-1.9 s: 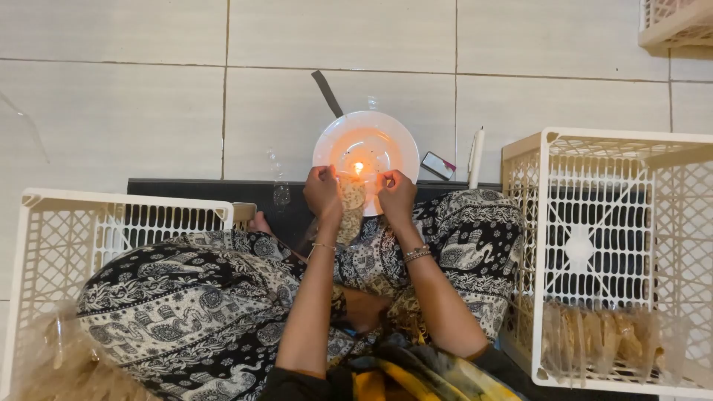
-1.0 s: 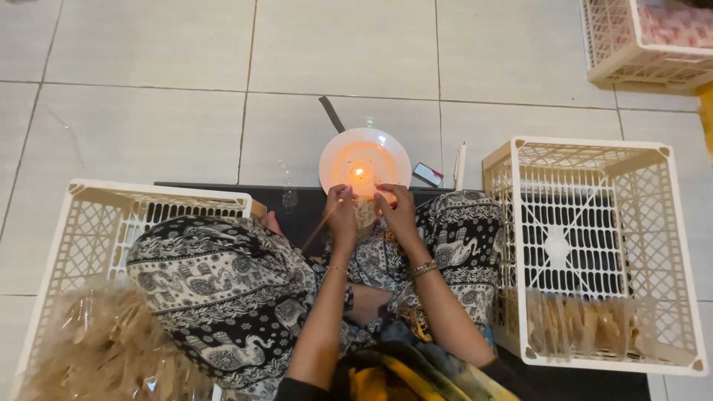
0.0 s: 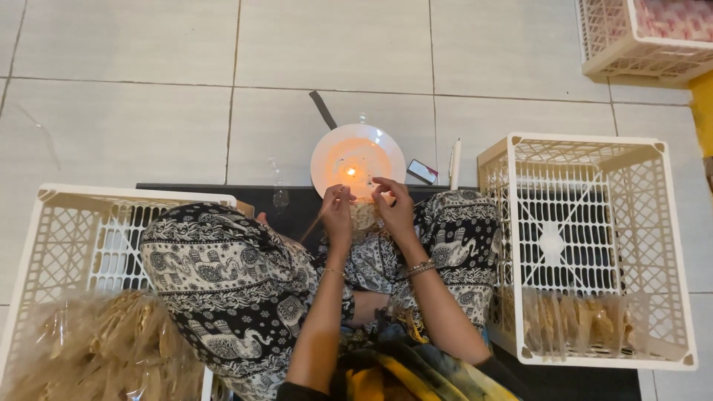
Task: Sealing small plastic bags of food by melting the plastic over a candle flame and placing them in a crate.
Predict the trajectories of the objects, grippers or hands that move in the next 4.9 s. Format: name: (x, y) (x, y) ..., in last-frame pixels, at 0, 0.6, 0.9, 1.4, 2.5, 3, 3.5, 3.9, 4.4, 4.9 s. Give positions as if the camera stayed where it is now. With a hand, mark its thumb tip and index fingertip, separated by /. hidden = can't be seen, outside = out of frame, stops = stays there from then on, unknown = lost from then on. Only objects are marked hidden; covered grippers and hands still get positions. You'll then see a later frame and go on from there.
clear plastic bag of round crackers: (363, 217) (353, 209) (347, 209) (348, 206) (353, 205) (355, 204) (358, 208) (361, 213) (366, 216) (368, 216)
left hand: (346, 186)/(345, 186) (335, 182)/(335, 184) (331, 176)/(333, 180) (332, 172)/(333, 175) (338, 172)/(338, 176) (340, 171)/(342, 175) (344, 177)/(346, 180) (353, 181)/(354, 186) (359, 185)/(359, 188) (364, 187)/(365, 190)
right hand: (371, 193)/(374, 177) (367, 186)/(370, 175) (367, 190)/(369, 196) (370, 186)/(370, 192) (373, 183)/(375, 190) (376, 185)/(378, 193) (372, 190)/(368, 186) stops

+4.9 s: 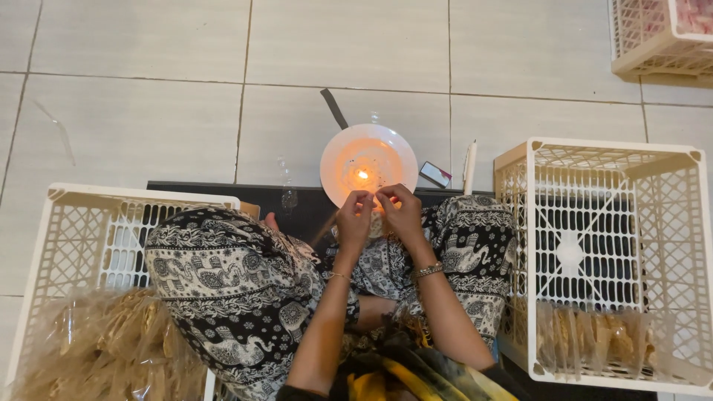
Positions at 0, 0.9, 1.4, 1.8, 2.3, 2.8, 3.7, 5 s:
clear plastic bag of round crackers: (375, 225) (363, 217) (362, 212) (362, 211) (364, 211) (364, 211) (366, 217) (375, 225)
left hand: (372, 195)/(373, 197) (348, 188)/(351, 189) (347, 179)/(350, 183) (346, 177)/(348, 181) (350, 176)/(353, 182) (351, 177)/(352, 180) (356, 187)/(358, 190) (373, 196)/(373, 198)

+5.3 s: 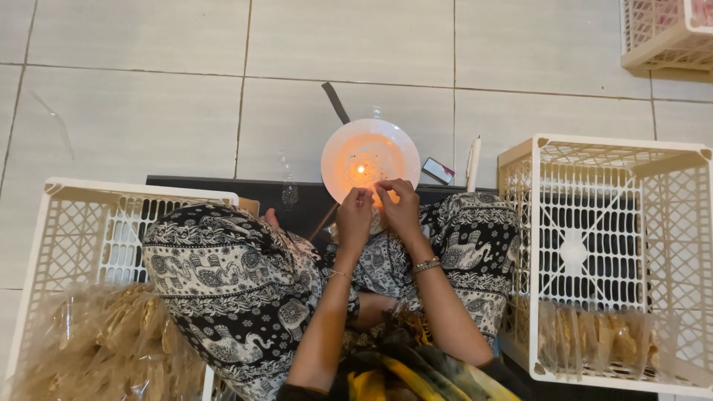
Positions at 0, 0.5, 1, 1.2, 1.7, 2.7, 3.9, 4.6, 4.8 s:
clear plastic bag of round crackers: (375, 223) (366, 216) (364, 211) (364, 211) (365, 211) (370, 212) (376, 221) (381, 228) (383, 229)
left hand: (373, 194)/(373, 197) (349, 191)/(351, 192) (344, 181)/(347, 184) (346, 178)/(349, 183) (347, 179)/(352, 181) (355, 181)/(358, 181) (371, 189)/(375, 190) (384, 201)/(385, 203) (386, 205)/(387, 204)
right hand: (377, 188)/(376, 184) (380, 191)/(375, 180) (379, 190)/(379, 183) (378, 186)/(380, 180) (382, 187)/(383, 181) (389, 190)/(389, 184) (384, 194)/(387, 190) (383, 197)/(387, 192) (382, 198)/(384, 196)

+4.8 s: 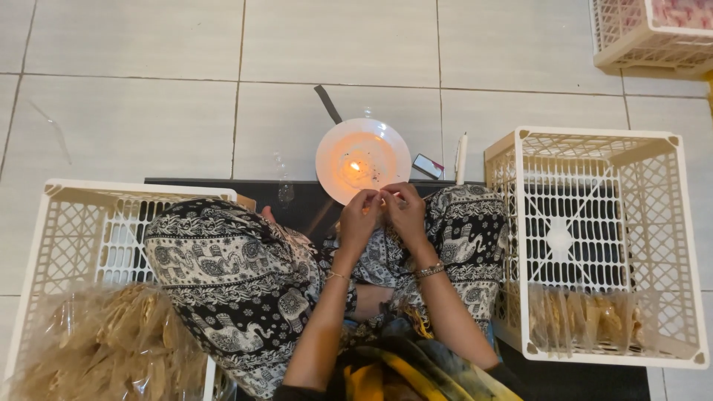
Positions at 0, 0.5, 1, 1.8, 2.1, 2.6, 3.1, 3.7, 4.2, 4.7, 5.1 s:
clear plastic bag of round crackers: (380, 221) (374, 217) (362, 210) (364, 211) (367, 210) (378, 215) (417, 222) (439, 259) (459, 278) (467, 291) (468, 291)
left hand: (382, 197)/(382, 196) (373, 190)/(376, 192) (349, 179)/(352, 182) (356, 180)/(354, 180) (360, 180)/(358, 179) (373, 182)/(376, 184) (423, 204)/(427, 208) (444, 241)/(450, 244) (461, 259)/(467, 258) (469, 270)/(475, 268) (480, 273)/(483, 275)
right hand: (378, 191)/(379, 189) (380, 185)/(382, 172) (377, 190)/(373, 181) (381, 183)/(373, 179) (383, 186)/(377, 182) (383, 188)/(386, 186) (429, 200)/(423, 202) (456, 242)/(455, 234) (477, 256)/(482, 228) (481, 276)/(487, 248) (470, 304)/(485, 247)

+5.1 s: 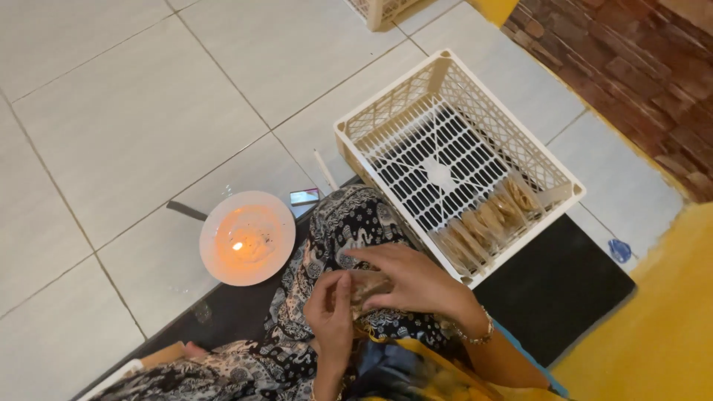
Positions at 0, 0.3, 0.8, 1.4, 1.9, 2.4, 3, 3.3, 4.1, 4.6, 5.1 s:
clear plastic bag of round crackers: (368, 290) (376, 279) (543, 168) (520, 177) (524, 179) (535, 184) stops
left hand: (347, 279)/(355, 276) (369, 282)/(364, 260) (348, 276)/(342, 264) (359, 279)/(353, 267) (356, 279)/(353, 269) (462, 303)/(456, 262) (470, 279)/(453, 235) (468, 280)/(439, 231) stops
right hand: (363, 306)/(344, 252) (385, 287)/(364, 254) (544, 175)/(559, 152) (529, 181)/(521, 169) (522, 163)/(529, 145) (466, 200)/(482, 196) (485, 185)/(496, 189) (449, 180)/(461, 194) (433, 243)/(446, 247) (426, 240)/(437, 239) (443, 232)/(446, 230)

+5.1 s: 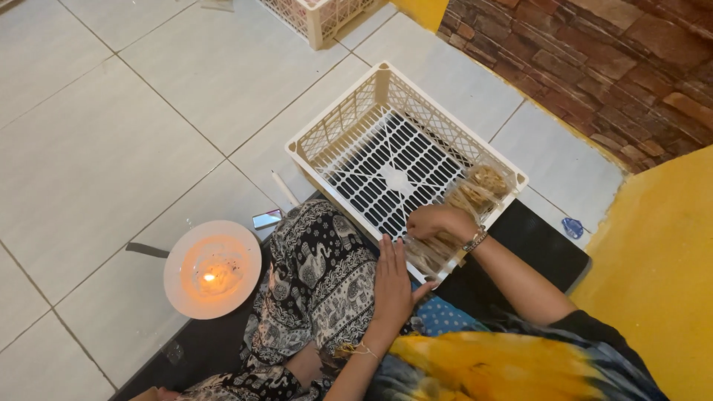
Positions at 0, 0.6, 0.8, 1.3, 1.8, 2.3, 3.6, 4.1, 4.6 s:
left hand: (440, 285)/(398, 240) (438, 283)/(401, 239) (433, 280)/(397, 239) (247, 360)/(245, 335) outside outside outside outside outside
right hand: (407, 238)/(411, 236) (411, 219)/(426, 222) (400, 215)/(409, 214) (325, 287)/(314, 269) (285, 369)/(274, 355) (249, 396)/(243, 376) (274, 341)/(261, 316) (287, 333)/(266, 314) (272, 329)/(256, 317)

